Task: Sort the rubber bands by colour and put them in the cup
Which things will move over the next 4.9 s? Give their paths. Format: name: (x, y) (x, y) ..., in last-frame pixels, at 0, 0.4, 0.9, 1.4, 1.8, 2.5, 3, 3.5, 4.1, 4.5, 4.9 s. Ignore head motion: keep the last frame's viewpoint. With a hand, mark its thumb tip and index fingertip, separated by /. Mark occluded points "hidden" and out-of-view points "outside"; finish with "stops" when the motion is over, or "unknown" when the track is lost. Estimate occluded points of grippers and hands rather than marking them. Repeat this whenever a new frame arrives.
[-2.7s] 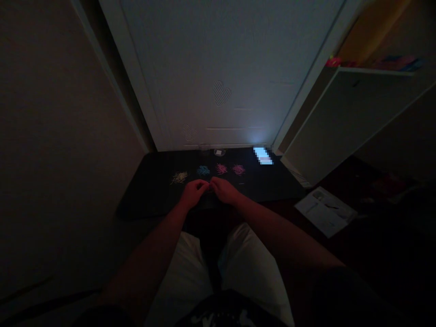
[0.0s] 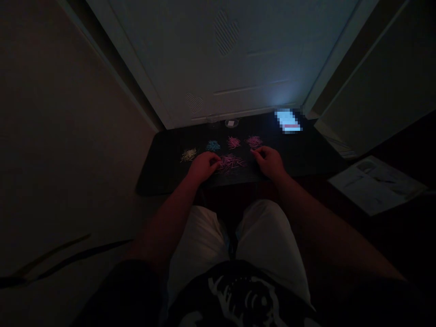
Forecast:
pink rubber band: (252, 151) (252, 151) (252, 152) (252, 152) (252, 151) (251, 152) (252, 153) (252, 152) (252, 152) (240, 154) (223, 158)
right hand: (252, 152)/(254, 156) (252, 152)/(254, 157) (251, 152)/(254, 158) (251, 152)/(254, 158) (252, 152)/(254, 158) (252, 152)/(253, 158) (251, 152)/(254, 158) (251, 152)/(254, 158) (251, 152)/(254, 158) (241, 155)/(242, 159) (224, 160)/(225, 163)

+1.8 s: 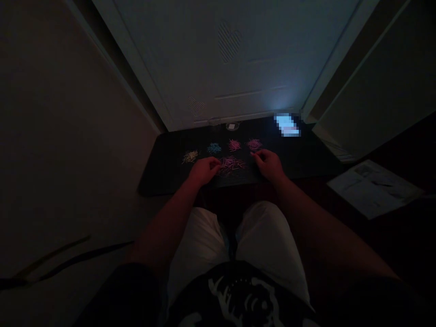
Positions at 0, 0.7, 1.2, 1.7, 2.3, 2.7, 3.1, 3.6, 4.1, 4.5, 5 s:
pink rubber band: (252, 153) (251, 154) (252, 155) (252, 155) (252, 155) (241, 157) (225, 160) (223, 162) (224, 161) stops
left hand: (221, 168)/(221, 166) (219, 163)/(219, 160) (222, 162)/(221, 158) (220, 162)/(221, 161) (219, 162)/(220, 162) (222, 164)/(222, 162) (220, 164)/(221, 163) (221, 165)/(222, 163) (221, 165)/(222, 163) (219, 166)/(222, 162) (225, 168)/(227, 158)
right hand: (252, 155)/(254, 160) (252, 155)/(254, 160) (252, 155)/(254, 160) (252, 155)/(254, 160) (252, 155)/(254, 160) (242, 157)/(243, 161) (225, 162)/(226, 165) (224, 166)/(223, 169) (227, 163)/(226, 167) (229, 162)/(229, 165) (226, 166)/(224, 168)

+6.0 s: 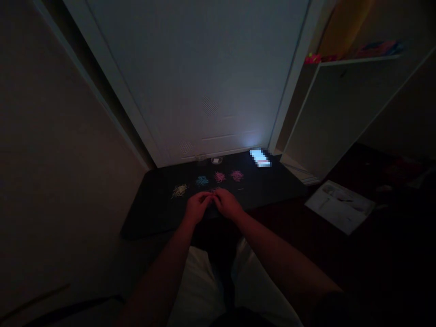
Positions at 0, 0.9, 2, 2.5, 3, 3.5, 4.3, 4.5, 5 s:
pink rubber band: (213, 194) (212, 195) (212, 195) (214, 194) (216, 196) (216, 196) (216, 198) (216, 199) (223, 192)
left hand: (212, 197)/(213, 195) (212, 197)/(212, 196) (211, 196)/(211, 204) (213, 196)/(214, 199) (215, 199)/(215, 200) (216, 200)/(215, 200) (215, 201)/(213, 201) (216, 202)/(214, 202) (211, 198)/(206, 202)
right hand: (213, 198)/(213, 200) (214, 198)/(212, 199) (213, 197)/(211, 199) (215, 194)/(215, 200) (216, 192)/(217, 201) (216, 193)/(217, 201) (215, 195)/(216, 203) (214, 196)/(215, 203) (224, 190)/(221, 195)

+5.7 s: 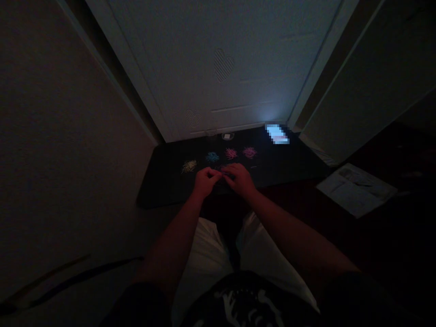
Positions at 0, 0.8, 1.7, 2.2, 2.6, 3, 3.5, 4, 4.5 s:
left hand: (221, 175)/(216, 178) (225, 176)/(222, 176) (223, 174)/(223, 174) (224, 174)/(222, 166) (219, 170)/(220, 171) (218, 169)/(219, 168) (222, 172)/(225, 173) stops

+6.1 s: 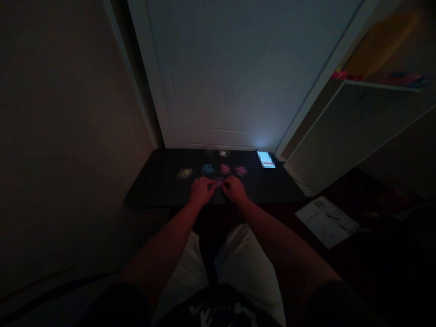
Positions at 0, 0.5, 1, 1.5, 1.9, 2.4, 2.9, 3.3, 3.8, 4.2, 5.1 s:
left hand: (215, 187)/(215, 184) (211, 181)/(211, 177) (212, 181)/(213, 179) (204, 183)/(207, 180) (216, 181)/(213, 182) (215, 180)/(212, 182) (223, 179)/(223, 182) (222, 184)/(223, 180) (219, 185)/(220, 184) stops
right hand: (222, 186)/(222, 185) (228, 183)/(225, 182) (231, 183)/(226, 181) (229, 185)/(224, 182) (226, 186)/(221, 185) (227, 185)/(223, 183) (223, 185)/(222, 184) (224, 184)/(222, 184) (225, 185)/(222, 185) (224, 187)/(222, 186) (223, 188)/(222, 187)

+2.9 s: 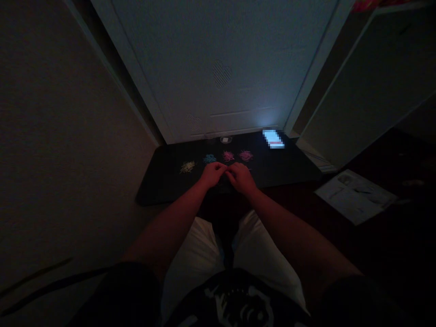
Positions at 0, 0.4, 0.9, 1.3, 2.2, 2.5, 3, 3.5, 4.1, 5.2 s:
left hand: (226, 167)/(227, 170) (225, 173)/(227, 168) stops

